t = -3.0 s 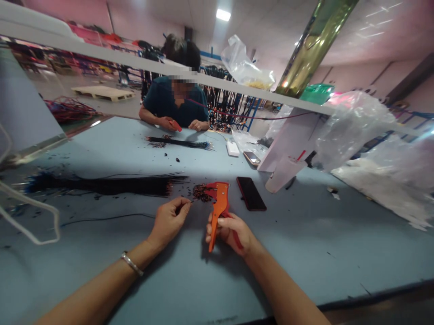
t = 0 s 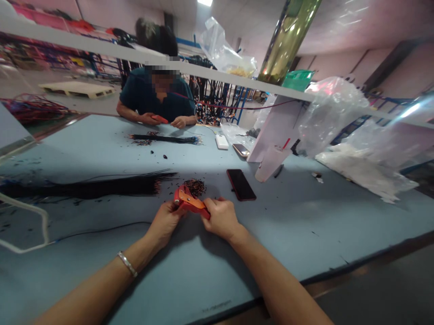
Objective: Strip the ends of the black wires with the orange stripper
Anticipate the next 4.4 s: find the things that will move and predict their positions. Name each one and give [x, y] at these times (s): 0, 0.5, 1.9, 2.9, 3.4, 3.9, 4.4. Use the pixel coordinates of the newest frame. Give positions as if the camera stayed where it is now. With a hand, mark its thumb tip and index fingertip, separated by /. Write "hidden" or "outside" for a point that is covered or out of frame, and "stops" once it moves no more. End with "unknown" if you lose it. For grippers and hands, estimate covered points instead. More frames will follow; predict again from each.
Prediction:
orange wire stripper: [195, 204] [210, 190] [204, 210] stops
single black wire: [117, 226] [107, 227] [101, 229] [106, 223] stops
left hand: [194, 203]/[187, 210] [186, 199]/[185, 205] [177, 201]/[181, 201] [180, 202]/[183, 203] stops
right hand: [204, 213]/[204, 208] [207, 204]/[208, 203] [208, 226]/[199, 228] [207, 230]/[199, 231] [204, 232]/[200, 234] [205, 231]/[201, 233] [205, 233]/[204, 235]

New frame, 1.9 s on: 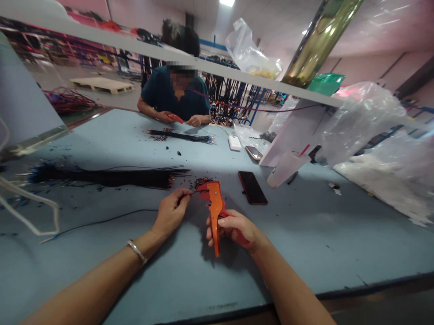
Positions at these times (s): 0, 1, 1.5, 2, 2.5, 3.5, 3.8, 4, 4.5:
single black wire: [121, 214] [126, 210] [126, 209] [126, 208] [125, 207] [135, 203] stops
right hand: [220, 224]/[209, 224] [218, 228]/[210, 228] [215, 229]/[211, 231] [216, 228]/[212, 230] [216, 231]/[215, 232] [215, 230]/[215, 232] [211, 229]/[213, 231] [209, 228]/[213, 232] [206, 223]/[214, 232]

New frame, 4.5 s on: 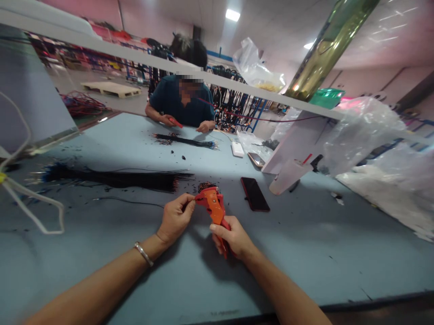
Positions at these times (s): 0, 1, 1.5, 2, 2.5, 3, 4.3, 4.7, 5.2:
orange wire stripper: [216, 211] [221, 207] [206, 218] [208, 213] [208, 209] [208, 206] [218, 218] [214, 220] [218, 215]
single black wire: [142, 203] [146, 205] [153, 208] [154, 208] [154, 207] [152, 207] [136, 202] [132, 197] [131, 198]
left hand: [194, 201]/[197, 206] [197, 200]/[196, 205] [207, 214]/[206, 211] [209, 213]/[210, 210] [208, 210]/[208, 210] [210, 206]/[207, 208] [192, 193]/[192, 194] [184, 188]/[185, 187] [182, 188]/[183, 187]
right hand: [210, 227]/[217, 237] [220, 226]/[216, 223] [219, 227]/[216, 211] [220, 224]/[217, 210] [217, 221]/[218, 215] [216, 217]/[217, 213] [231, 227]/[224, 213] [227, 227]/[224, 217] [229, 223]/[227, 213]

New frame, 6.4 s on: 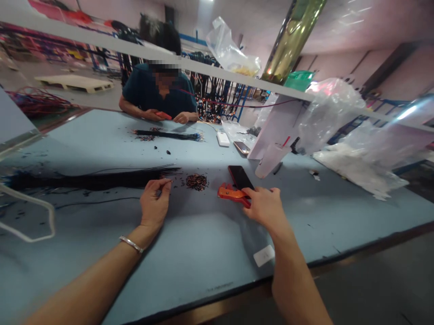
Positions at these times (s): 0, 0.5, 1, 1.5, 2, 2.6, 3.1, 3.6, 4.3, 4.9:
orange wire stripper: [237, 195] [225, 197] [220, 200] [205, 195] [206, 202] [203, 205] [203, 204] [205, 205] stops
single black wire: [112, 200] [114, 200] [113, 200] [125, 200] [128, 198] [131, 195] stops
left hand: [169, 183]/[171, 182] [172, 183]/[174, 183] [173, 183]/[174, 183] [179, 188]/[183, 187] [180, 189]/[182, 190] [182, 191]/[184, 191] [182, 192]/[184, 194] [183, 193]/[185, 195] stops
right hand: [245, 204]/[243, 192] [235, 206]/[234, 198] [232, 207]/[232, 199] [206, 212]/[196, 203] [209, 220]/[196, 213] [205, 224]/[194, 217] [204, 225]/[195, 218] [204, 222]/[198, 219] [202, 223]/[203, 224] [205, 226]/[202, 225]

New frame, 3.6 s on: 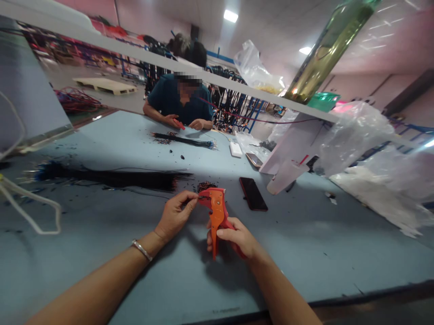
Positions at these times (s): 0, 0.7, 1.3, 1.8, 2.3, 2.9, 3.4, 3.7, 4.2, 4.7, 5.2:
orange wire stripper: [218, 215] [218, 216] [219, 218] [220, 218] [218, 218] [215, 215] [222, 209] [224, 209] [211, 215] [207, 211] [207, 208]
single black wire: [149, 194] [149, 194] [148, 194] [148, 195] [148, 196] [149, 198] [150, 199] [149, 198] [151, 199] [157, 199] [157, 198]
left hand: [196, 200]/[198, 202] [197, 200]/[199, 202] [196, 203]/[198, 205] [196, 205]/[198, 207] [195, 203]/[198, 206] [194, 202]/[196, 205] [194, 199]/[195, 202] [195, 199]/[195, 202] [200, 206]/[199, 206] [206, 211]/[208, 207] [207, 207]/[208, 207]
right hand: [217, 234]/[209, 229] [214, 234]/[214, 235] [217, 237]/[213, 236] [217, 240]/[213, 238] [212, 239]/[214, 242] [208, 232]/[211, 241] [218, 223]/[214, 224] [221, 224]/[214, 219] [217, 227]/[215, 211] [217, 223]/[215, 206] [215, 221]/[215, 212]

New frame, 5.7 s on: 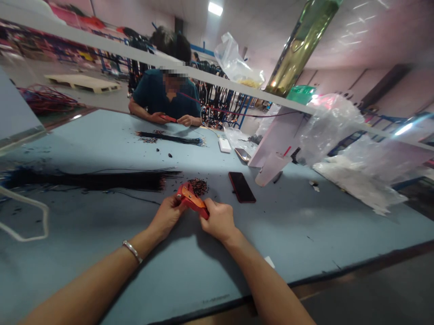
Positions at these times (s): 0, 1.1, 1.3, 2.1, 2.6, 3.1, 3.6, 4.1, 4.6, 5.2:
orange wire stripper: [195, 201] [223, 190] [223, 191] [222, 193] [216, 196] [207, 205] [205, 207] stops
left hand: [194, 201]/[193, 203] [183, 197]/[184, 201] [187, 198]/[189, 201] [184, 195]/[186, 198] [183, 195]/[184, 198] [183, 195]/[186, 197] [181, 195]/[185, 196] [184, 196]/[187, 198] stops
right hand: [203, 214]/[204, 208] [218, 205]/[213, 200] [216, 205]/[212, 200] [217, 205]/[212, 201] [212, 212]/[207, 206] [210, 216]/[197, 219] [208, 219]/[196, 221] [207, 221]/[196, 224] [205, 227]/[196, 226] [205, 228]/[197, 226]

